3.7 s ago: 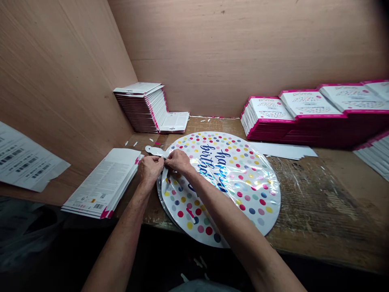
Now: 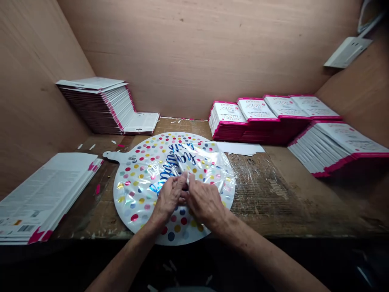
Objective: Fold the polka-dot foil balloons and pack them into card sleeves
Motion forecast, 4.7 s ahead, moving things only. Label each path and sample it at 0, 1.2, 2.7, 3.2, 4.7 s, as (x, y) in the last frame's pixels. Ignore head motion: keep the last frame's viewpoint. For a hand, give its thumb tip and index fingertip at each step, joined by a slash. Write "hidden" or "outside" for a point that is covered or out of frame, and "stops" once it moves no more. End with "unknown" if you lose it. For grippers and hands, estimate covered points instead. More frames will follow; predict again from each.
polka-dot foil birthday balloon: (198, 172) (174, 174) (168, 212) (175, 210) (174, 190)
white and pink card sleeve: (46, 195) (46, 195) (46, 195) (41, 193) (140, 163)
right hand: (189, 199)/(187, 181) (158, 191)/(154, 187) (163, 192)/(172, 197) (175, 192)/(181, 199) (166, 180)/(168, 172)

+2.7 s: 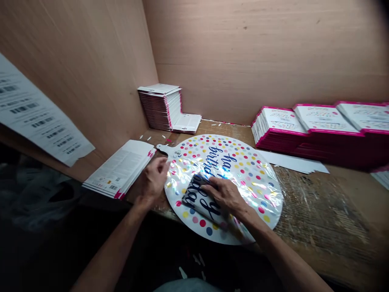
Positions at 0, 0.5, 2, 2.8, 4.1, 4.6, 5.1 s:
polka-dot foil birthday balloon: (207, 204) (214, 205) (211, 186) (202, 183) hidden (201, 191) hidden
white and pink card sleeve: (119, 166) (120, 164) (183, 155) (184, 155) (219, 171) (201, 177) (217, 197)
left hand: (169, 162)/(167, 161) (141, 156)/(138, 162) (189, 168)/(184, 168) (186, 172)/(187, 178) (206, 170)/(227, 172) (190, 167)/(210, 173) unknown
right hand: (204, 185)/(211, 192) (216, 187)/(220, 196) (205, 175)/(207, 168) (205, 168)/(209, 168) unknown

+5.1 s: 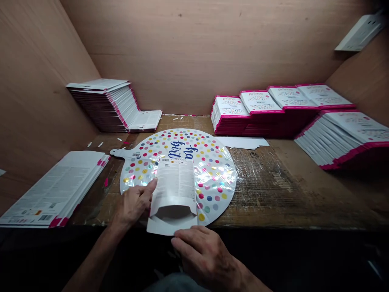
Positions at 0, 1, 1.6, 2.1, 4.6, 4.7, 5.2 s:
polka-dot foil birthday balloon: (179, 166) (179, 166) (179, 166) (179, 166) hidden (183, 177) (182, 180)
white and pink card sleeve: (174, 193) (189, 194) (194, 186) (195, 182) (145, 118) stops
right hand: (185, 244)/(170, 243) (190, 218)/(198, 215) (212, 228)/(203, 218) (204, 205)/(208, 208) unknown

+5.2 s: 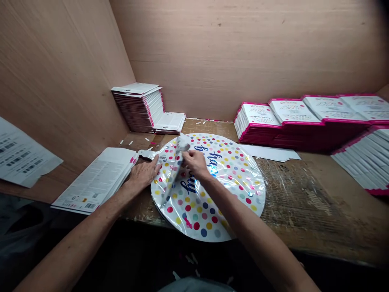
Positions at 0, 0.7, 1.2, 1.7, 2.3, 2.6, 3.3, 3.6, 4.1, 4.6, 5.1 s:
polka-dot foil birthday balloon: (210, 185) (212, 182) (239, 177) (228, 166) (223, 154) (225, 153) (236, 161) (215, 178) (207, 167) (206, 165) (203, 172)
left hand: (159, 165)/(155, 158) (203, 211)/(190, 219) (229, 173)/(209, 193) (201, 167)/(203, 173) (198, 153)/(194, 147) (213, 155)/(205, 145) (215, 160)/(207, 164) (207, 183)/(201, 182) (189, 180)/(191, 175) (182, 166)/(182, 166) (187, 172)/(185, 175)
right hand: (183, 155)/(182, 161) (223, 173)/(224, 166) (247, 210)/(261, 186) (243, 164)/(239, 168) (252, 159)/(253, 166) (253, 161)/(253, 161) unknown

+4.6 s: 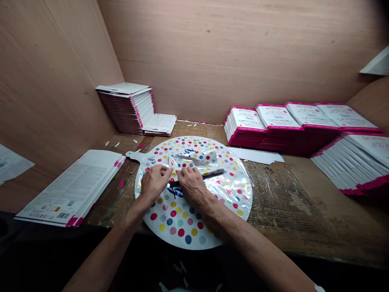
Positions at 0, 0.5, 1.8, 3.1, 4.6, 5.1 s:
polka-dot foil birthday balloon: (194, 169) (192, 175) (175, 211) (206, 216) (199, 200) (192, 200)
white and pink card sleeve: (72, 186) (72, 186) (72, 186) (171, 176) (186, 161) (188, 169)
left hand: (170, 170)/(170, 170) (175, 176)/(174, 179) (161, 174)/(159, 173) (174, 188)/(172, 186) (175, 182)/(184, 176) unknown
right hand: (183, 181)/(180, 178) (202, 170)/(205, 180) (175, 191)/(181, 196) (201, 197)/(211, 201) (206, 218)/(198, 200) (191, 214)/(183, 198)

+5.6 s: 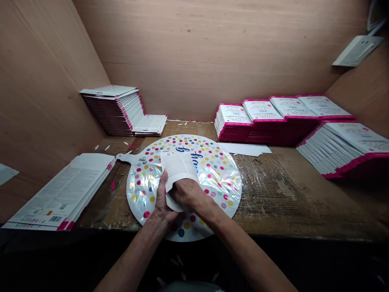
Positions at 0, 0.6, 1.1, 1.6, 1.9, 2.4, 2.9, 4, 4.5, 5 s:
white and pink card sleeve: (179, 172) (190, 177) (200, 192) (202, 194) (208, 195) (203, 192) (213, 193) (148, 123) stops
left hand: (168, 169)/(184, 169) (181, 174)/(183, 184) (200, 190)/(201, 180) (200, 194)/(202, 183) (209, 197)/(207, 184) (200, 248)/(200, 224) (201, 207)/(191, 198) (140, 127)/(138, 132) (131, 187)/(127, 194) (128, 176)/(128, 181)

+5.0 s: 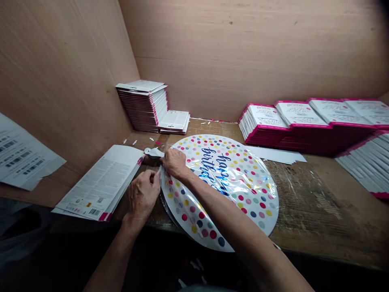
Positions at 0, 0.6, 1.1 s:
left hand: (159, 173)/(158, 177) (164, 164)/(163, 164) (198, 182)/(192, 182)

